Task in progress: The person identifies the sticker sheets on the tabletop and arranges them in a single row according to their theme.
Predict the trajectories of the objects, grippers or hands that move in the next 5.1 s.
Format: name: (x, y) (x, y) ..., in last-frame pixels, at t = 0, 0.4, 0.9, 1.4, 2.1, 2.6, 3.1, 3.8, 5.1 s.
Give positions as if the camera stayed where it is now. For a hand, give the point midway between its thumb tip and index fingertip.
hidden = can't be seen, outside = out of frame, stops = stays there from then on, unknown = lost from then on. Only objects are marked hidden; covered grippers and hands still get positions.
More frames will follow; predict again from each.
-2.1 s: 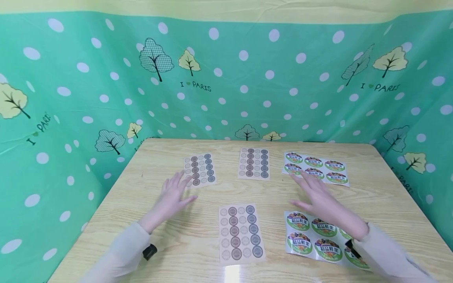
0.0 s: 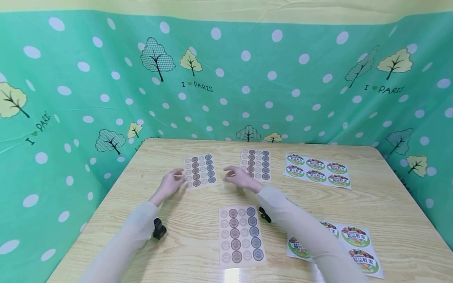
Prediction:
beige sheet of round stickers: (200, 171) (200, 171) (200, 171) (200, 172) (200, 172) (198, 176) (197, 177) (195, 178) (175, 192)
left hand: (180, 175) (180, 174) (181, 174) (181, 174) (184, 175) (181, 174) (177, 178) (176, 181) (153, 191)
right hand: (221, 175) (215, 175) (213, 174) (211, 174) (209, 176) (213, 172) (209, 174) (210, 173) (189, 194)

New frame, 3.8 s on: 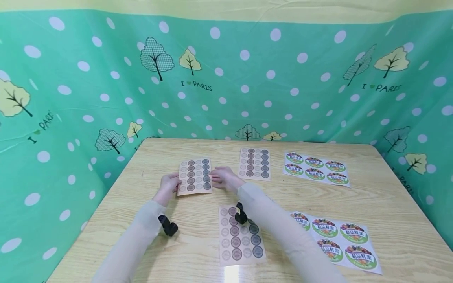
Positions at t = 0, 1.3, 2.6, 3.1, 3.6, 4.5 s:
beige sheet of round stickers: (195, 177) (174, 190) (162, 195) stops
left hand: (175, 179) (153, 190) (140, 196) (141, 196) (139, 194) (168, 191)
right hand: (210, 172) (188, 192) (174, 197) (176, 197) (174, 200) (203, 202)

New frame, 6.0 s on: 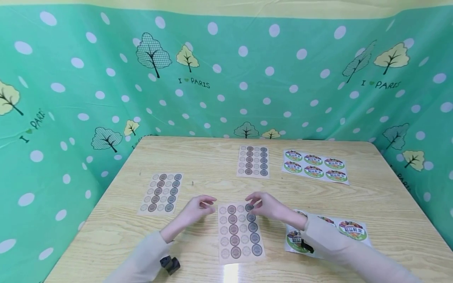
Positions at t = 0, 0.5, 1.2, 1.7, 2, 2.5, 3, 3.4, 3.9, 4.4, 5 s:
beige sheet of round stickers: (239, 230) (239, 230) (239, 230) (239, 230) (239, 230) (239, 231) (239, 231) (239, 232) (237, 230) (234, 225) (228, 216)
left hand: (212, 207) (218, 209) (218, 211) (218, 213) (218, 214) (218, 214) (218, 214) (219, 212) (216, 209) (211, 203) (204, 196)
right hand: (247, 209) (250, 209) (251, 211) (250, 211) (250, 212) (250, 211) (250, 212) (251, 210) (251, 206) (247, 200) (243, 193)

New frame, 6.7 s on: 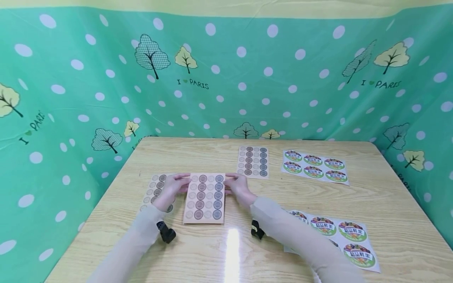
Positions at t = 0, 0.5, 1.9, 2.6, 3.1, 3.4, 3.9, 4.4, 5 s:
beige sheet of round stickers: (205, 197) (201, 196) (194, 195) stops
left hand: (186, 178) (182, 177) (178, 178) (177, 178) (183, 175) (190, 174) (203, 172) (213, 171) (223, 168)
right hand: (221, 180) (217, 180) (211, 182) (213, 181) (219, 183) (225, 182) (240, 178) (252, 175) (260, 170)

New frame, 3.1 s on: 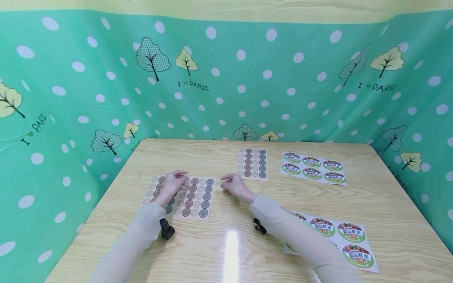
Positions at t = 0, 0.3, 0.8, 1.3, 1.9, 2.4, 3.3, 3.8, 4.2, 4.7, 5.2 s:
left hand: (183, 177) (190, 175) (203, 173) (213, 172) (223, 169) (230, 166) (235, 163) stops
right hand: (218, 184) (225, 183) (240, 179) (251, 176) (259, 172) (263, 167) stops

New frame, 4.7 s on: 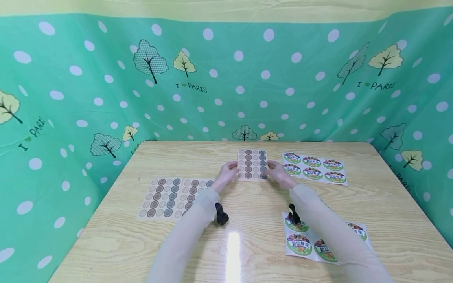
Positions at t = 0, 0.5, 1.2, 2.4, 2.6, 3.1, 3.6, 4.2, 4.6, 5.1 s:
beige sheet of round stickers: (252, 164) (253, 166) (251, 168) (243, 180) (241, 183) (238, 188) (236, 192) (233, 195) (232, 197) (232, 199)
left hand: (236, 166) (234, 167) (230, 171) (221, 183) (220, 187) (217, 192) (215, 196) (213, 200) stops
right hand: (264, 167) (266, 166) (268, 167) (260, 178) (259, 181) (255, 186) (253, 190) (251, 193) (250, 195) (249, 198)

